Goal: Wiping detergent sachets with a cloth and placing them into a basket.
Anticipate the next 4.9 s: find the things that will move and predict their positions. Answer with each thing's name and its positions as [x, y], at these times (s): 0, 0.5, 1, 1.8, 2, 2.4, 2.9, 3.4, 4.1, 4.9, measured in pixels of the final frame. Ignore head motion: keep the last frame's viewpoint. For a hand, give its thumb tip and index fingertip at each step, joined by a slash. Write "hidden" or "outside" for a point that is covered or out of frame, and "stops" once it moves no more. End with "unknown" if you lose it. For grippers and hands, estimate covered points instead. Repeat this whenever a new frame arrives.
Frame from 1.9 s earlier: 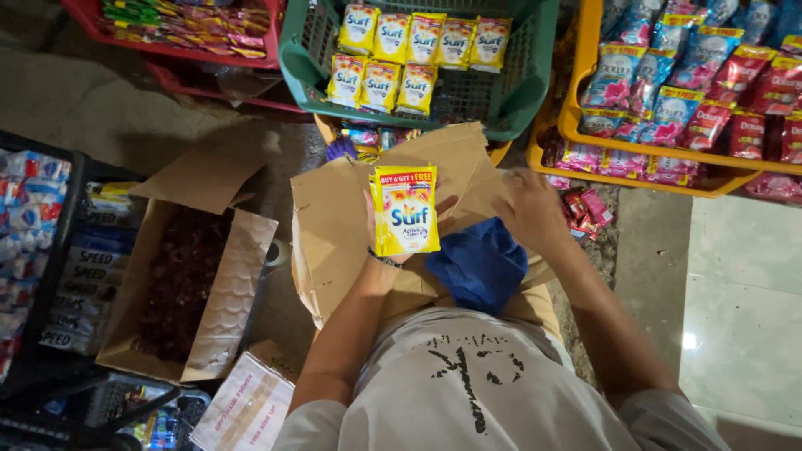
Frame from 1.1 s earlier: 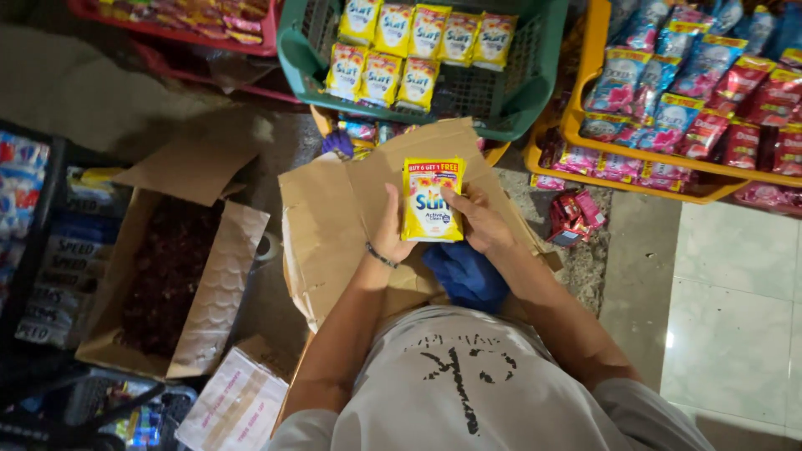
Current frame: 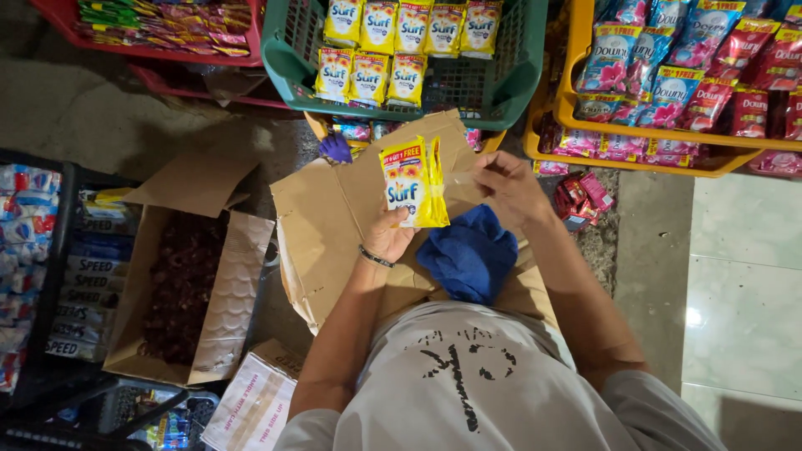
yellow Surf sachet bundle: [412, 184] [420, 188] [417, 188] [420, 187] [428, 189] [438, 188] [442, 189] [441, 166] [447, 31] [447, 54]
left hand: [406, 212]/[410, 181] [423, 217]/[415, 181] [428, 217]/[416, 184] [427, 217]/[418, 186] [437, 223]/[419, 182] [430, 213]/[416, 179] [435, 209]/[427, 182] [433, 186]/[433, 173] [443, 70]/[436, 50] [434, 95]/[432, 86]
right hand: [478, 172]/[479, 169] [476, 181]/[480, 181] [431, 200]/[433, 183] [461, 184]/[449, 181] [436, 204]/[438, 183] [450, 199]/[448, 180] [449, 200]/[445, 183] [455, 170]/[444, 165] [454, 56]/[454, 50] [450, 88]/[465, 82]

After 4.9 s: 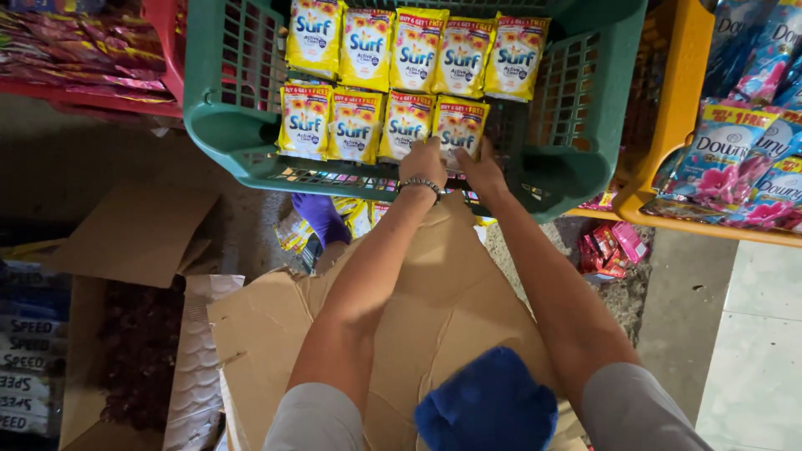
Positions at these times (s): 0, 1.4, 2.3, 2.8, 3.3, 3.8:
yellow Surf sachet bundle: [459, 129] [457, 139] [444, 162] stops
blue cloth: [486, 403] [486, 403] [486, 403] [486, 403] [440, 415] [396, 435]
flattened brown cardboard sheet: [403, 338] [403, 338] [403, 338] [391, 352] [337, 360] [337, 360]
left hand: [440, 161]/[437, 149] [426, 130]/[418, 107] [438, 229]/[411, 210] [407, 275]/[381, 245] outside outside
right hand: [461, 150]/[480, 134] [452, 167]/[470, 147] [465, 184]/[473, 164] outside/[448, 450] [460, 415]/[459, 404] [546, 302]/[546, 299]

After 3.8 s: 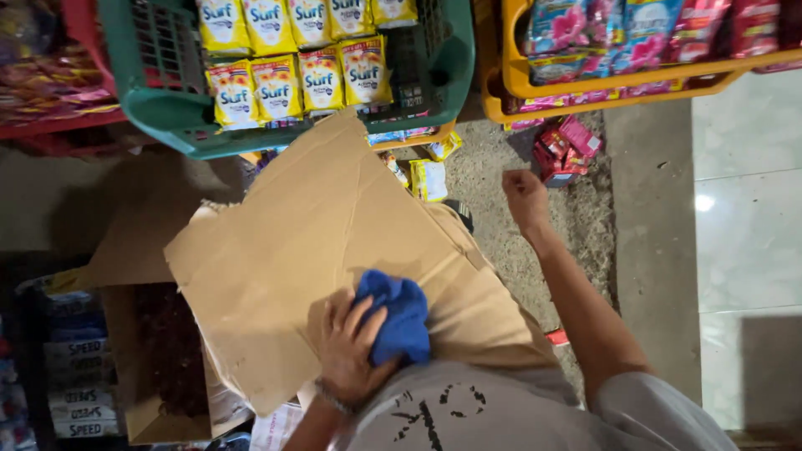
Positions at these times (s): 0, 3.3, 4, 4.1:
yellow Surf sachet bundle: hidden [423, 193] [541, 116] [487, 143]
blue cloth: [393, 318] [383, 341] [423, 340] [428, 352]
left hand: [400, 353]/[384, 308] [378, 335]/[376, 327] [423, 415]/[401, 344] [424, 434]/[408, 362]
right hand: [504, 179]/[504, 177] [433, 198]/[422, 178] [566, 153]/[549, 101] [532, 184]/[489, 127]

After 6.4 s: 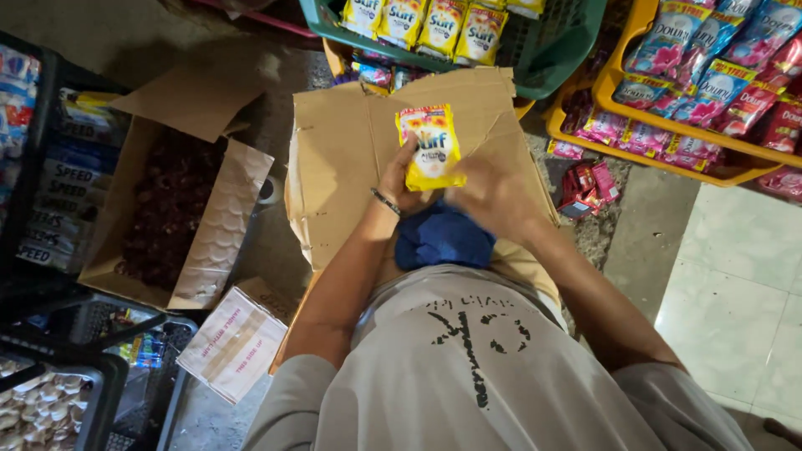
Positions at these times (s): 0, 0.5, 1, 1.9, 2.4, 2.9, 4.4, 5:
yellow Surf sachet bundle: [429, 148] [437, 154] [441, 148] [445, 193] [451, 178] [441, 165] [426, 161] [423, 161]
blue cloth: [444, 238] [444, 239] [459, 210] [441, 138] [446, 127] [495, 123] [455, 138] [464, 145]
left hand: [412, 137]/[438, 136] [429, 150]/[444, 139] [438, 161]/[435, 135] [444, 180]/[437, 137] [452, 188]/[452, 152] [436, 167]/[446, 142] [405, 144]/[428, 138] [395, 147]/[425, 136]
right hand: [452, 197]/[458, 168] [453, 245]/[447, 228] [473, 203]/[470, 186] [441, 160]/[456, 111] [439, 116]/[456, 109] [492, 115]/[506, 102] [452, 149]/[467, 122] [465, 147]/[475, 128]

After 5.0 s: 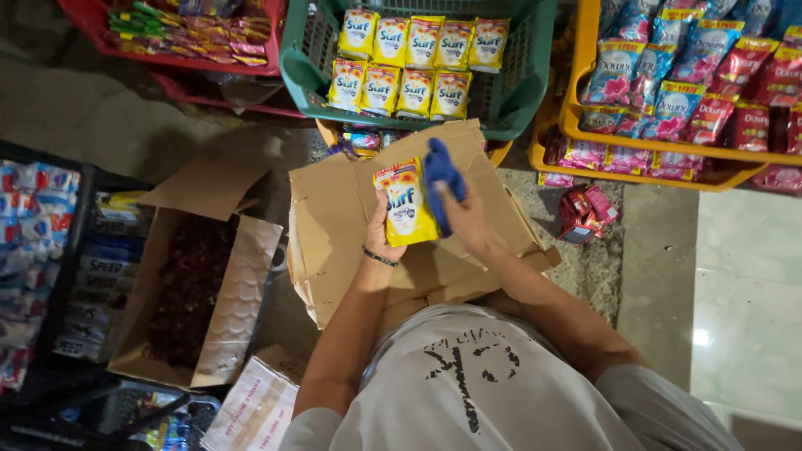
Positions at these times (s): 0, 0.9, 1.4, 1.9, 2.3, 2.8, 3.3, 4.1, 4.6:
yellow Surf sachet bundle: [405, 203] [437, 201] [407, 237] [404, 218] [391, 212] [404, 232] [386, 231] [385, 242] [396, 211]
blue cloth: [441, 183] [469, 194] [414, 195] [441, 160] [399, 215] [374, 183] [393, 201] [387, 215] [431, 184]
left hand: [377, 194]/[403, 181] [420, 185]/[413, 168] [397, 190]/[426, 180] [371, 184]/[416, 175] [367, 189]/[408, 179] [379, 191]/[409, 182] [364, 186]/[398, 170] stops
right hand: [441, 185]/[448, 167] [467, 191]/[454, 177] [406, 218]/[411, 188] [438, 166]/[445, 144] [402, 246]/[391, 221] [382, 204]/[375, 176] [390, 221]/[387, 196] [393, 240]/[381, 213] [429, 181]/[433, 172]

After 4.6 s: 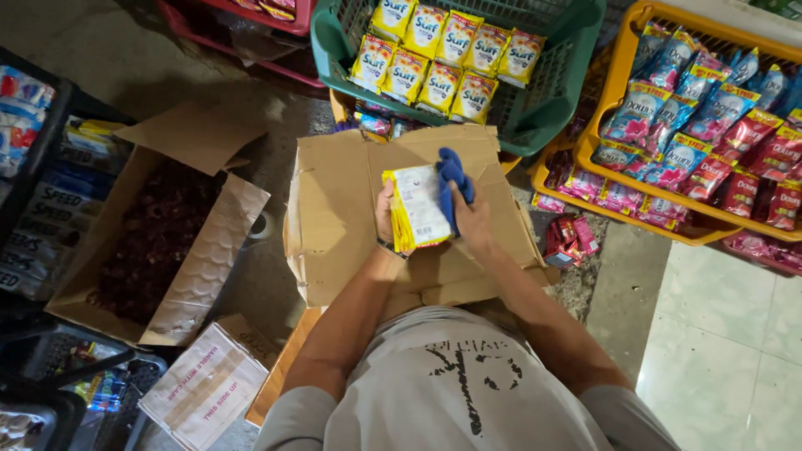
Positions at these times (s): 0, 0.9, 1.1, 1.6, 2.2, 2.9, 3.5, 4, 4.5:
yellow Surf sachet bundle: [417, 208] [427, 195] [423, 202] [427, 221] [428, 188] [430, 239] [454, 206] [445, 208] [411, 190]
blue cloth: [452, 188] [449, 242] [475, 257] [434, 162] [438, 228] [439, 195] [454, 160] [475, 193] [428, 231]
left hand: [389, 178]/[430, 172] [402, 180]/[450, 188] [393, 181]/[433, 179] [406, 181]/[448, 202] [402, 179]/[447, 185] [424, 190]/[451, 186] [433, 180]/[451, 180] [448, 185]/[456, 174] [395, 179]/[437, 181]
right hand: [452, 184]/[456, 177] [453, 268]/[446, 241] [486, 281]/[472, 251] [445, 187]/[434, 159] [450, 255]/[437, 230] [448, 221]/[439, 196] [476, 206]/[453, 197] [478, 197]/[476, 182] [428, 258]/[416, 236]

